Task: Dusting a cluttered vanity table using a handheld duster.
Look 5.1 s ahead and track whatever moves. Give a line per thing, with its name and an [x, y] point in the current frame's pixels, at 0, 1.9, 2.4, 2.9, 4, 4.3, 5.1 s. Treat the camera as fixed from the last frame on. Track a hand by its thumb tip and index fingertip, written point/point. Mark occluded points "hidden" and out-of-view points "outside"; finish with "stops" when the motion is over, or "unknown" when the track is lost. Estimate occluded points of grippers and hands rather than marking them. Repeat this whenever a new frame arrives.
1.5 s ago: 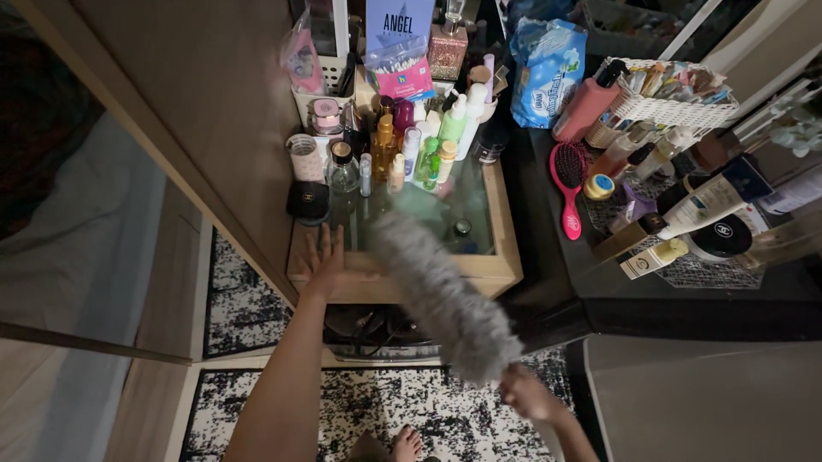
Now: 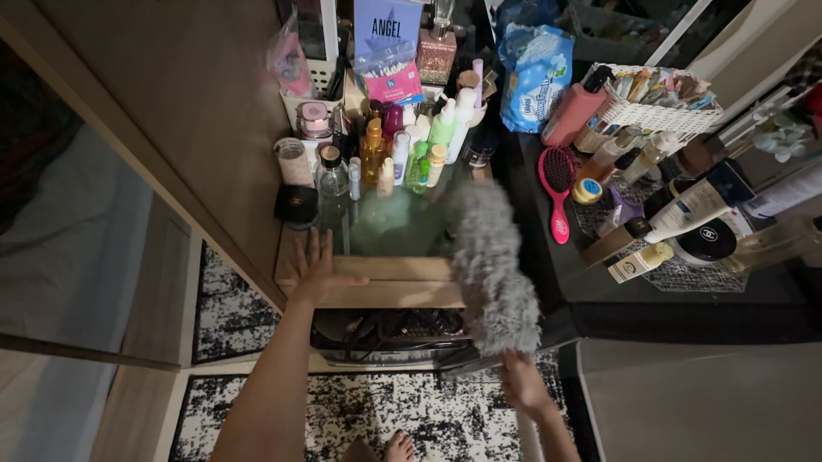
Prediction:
gray fluffy duster: [495, 276] [375, 258] [330, 300] [342, 309] [316, 300] [375, 323] [329, 287]
left hand: [367, 282]/[328, 230] [346, 429]/[333, 420] [306, 399]/[289, 398] [328, 402]/[315, 399] [305, 402]/[293, 408] [330, 412]/[320, 409] [313, 375]/[301, 368]
right hand: [503, 349]/[501, 365] [407, 419]/[407, 399] [466, 271]/[492, 246] [461, 272]/[489, 247] stops

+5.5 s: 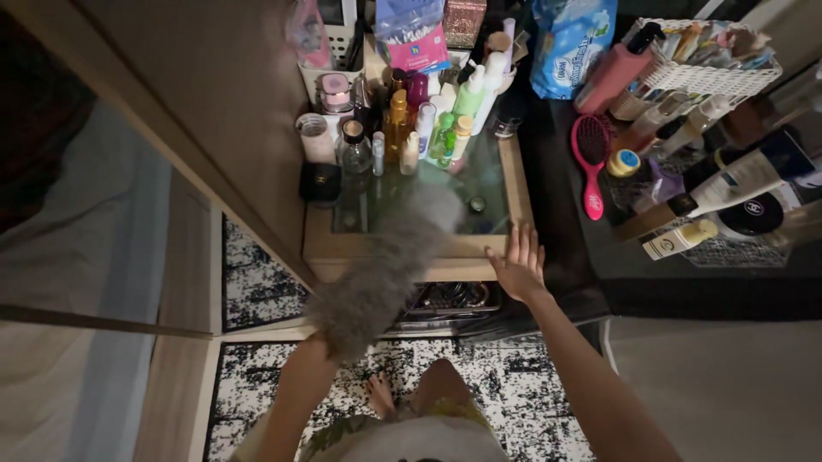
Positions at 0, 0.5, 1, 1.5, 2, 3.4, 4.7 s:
gray fluffy duster: [383, 272] [388, 258] [401, 266] [389, 259] [355, 253] [386, 278] [399, 258]
left hand: [336, 354]/[328, 343] [341, 341]/[329, 317] [349, 338]/[342, 328] [336, 333]/[332, 329] [321, 336]/[317, 330] [334, 350]/[330, 349] [364, 332]/[355, 328]

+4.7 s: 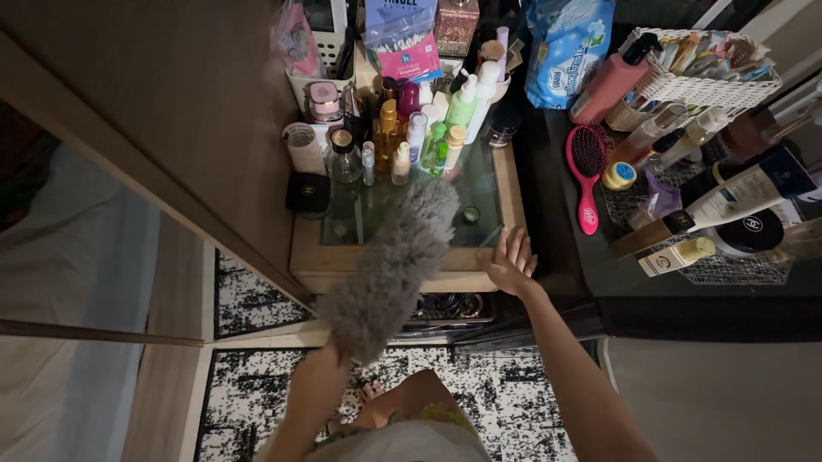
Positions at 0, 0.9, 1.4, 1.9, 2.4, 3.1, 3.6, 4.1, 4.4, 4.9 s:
gray fluffy duster: [389, 273] [416, 305] [384, 288] [385, 275] [411, 296] [400, 293] [394, 316] [395, 297] [431, 290] [431, 232]
left hand: [352, 352]/[343, 347] [354, 371]/[347, 371] [339, 362]/[335, 369] [339, 359]/[337, 363] [351, 356]/[351, 355] [340, 365]/[338, 369] [326, 391]/[319, 394] [335, 368]/[324, 377] [372, 348]/[358, 359] [396, 291]/[380, 306]

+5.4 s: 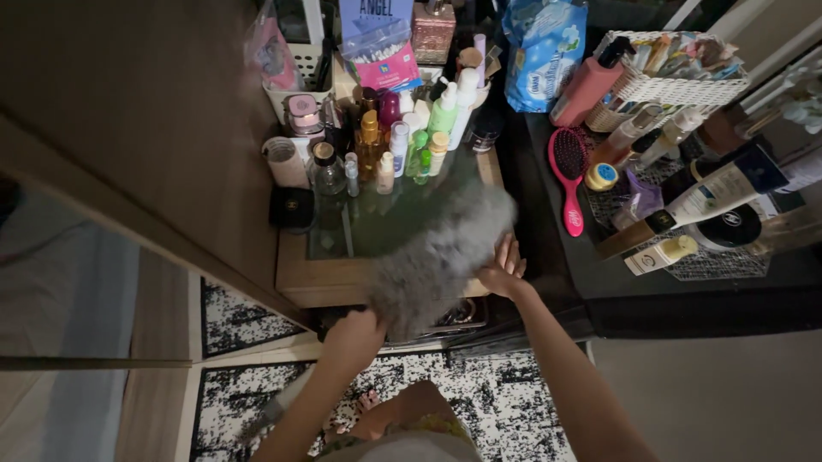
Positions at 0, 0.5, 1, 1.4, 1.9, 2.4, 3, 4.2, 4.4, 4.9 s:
gray fluffy duster: [433, 263] [360, 299] [364, 301] [431, 290] [386, 252] [368, 310] [337, 275] [427, 288] [387, 276] [369, 303]
left hand: [384, 318]/[370, 329] [309, 378]/[299, 397] [312, 376]/[309, 385] [366, 337]/[356, 345] [332, 330]/[334, 322] [309, 379]/[300, 395] [294, 362]/[290, 375] [369, 343]/[365, 347] [336, 358]/[333, 360] [311, 373]/[303, 395]

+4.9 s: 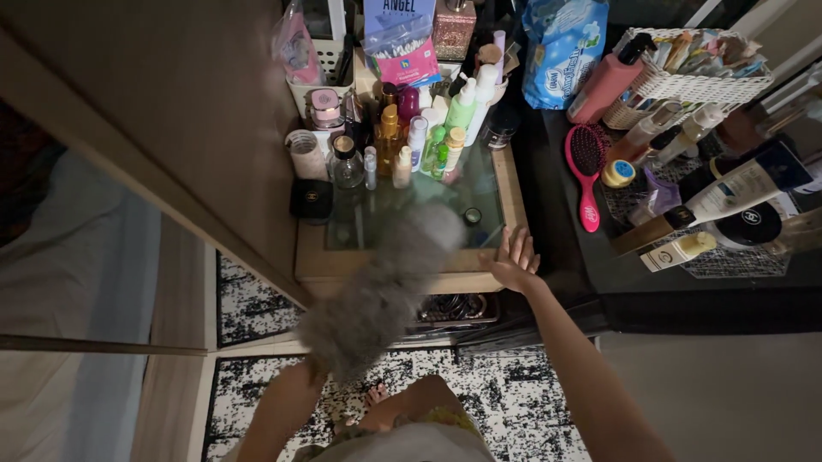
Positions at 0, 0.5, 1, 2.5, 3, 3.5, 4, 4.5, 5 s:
gray fluffy duster: [379, 293] [376, 291] [414, 257] [397, 299] [388, 298] [411, 278] [430, 278] [427, 272] [391, 302]
left hand: [323, 359]/[314, 381] [316, 356]/[308, 362] [363, 334]/[360, 338] [345, 376]/[341, 382] [335, 380]/[330, 378] [363, 351]/[356, 353] [377, 340]/[366, 349] [377, 334]/[365, 343] [339, 377]/[329, 386]

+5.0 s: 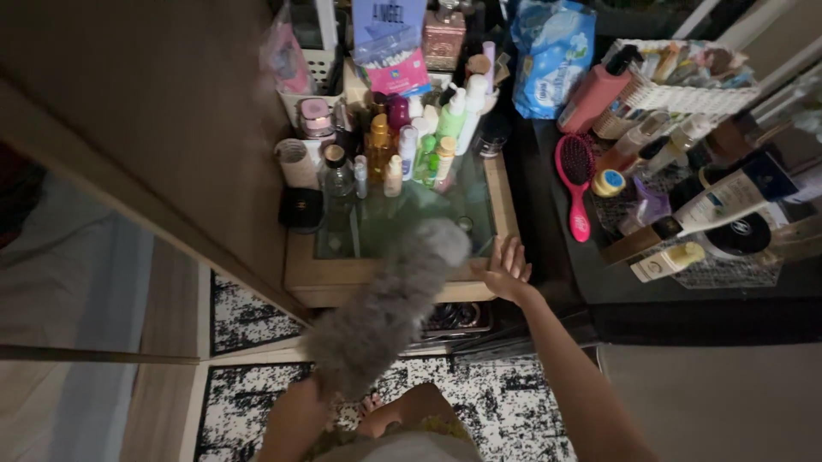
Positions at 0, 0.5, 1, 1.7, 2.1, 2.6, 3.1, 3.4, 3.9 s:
gray fluffy duster: [383, 309] [344, 285] [393, 296] [411, 284] [351, 288] [369, 301] [390, 302] [418, 287] [438, 246]
left hand: [330, 386]/[320, 395] [306, 370]/[297, 391] [335, 364]/[322, 374] [355, 351]/[348, 358] [314, 372]/[304, 384] [322, 383]/[316, 389] [331, 365]/[324, 379] [357, 345]/[348, 358] [391, 304]/[383, 317]

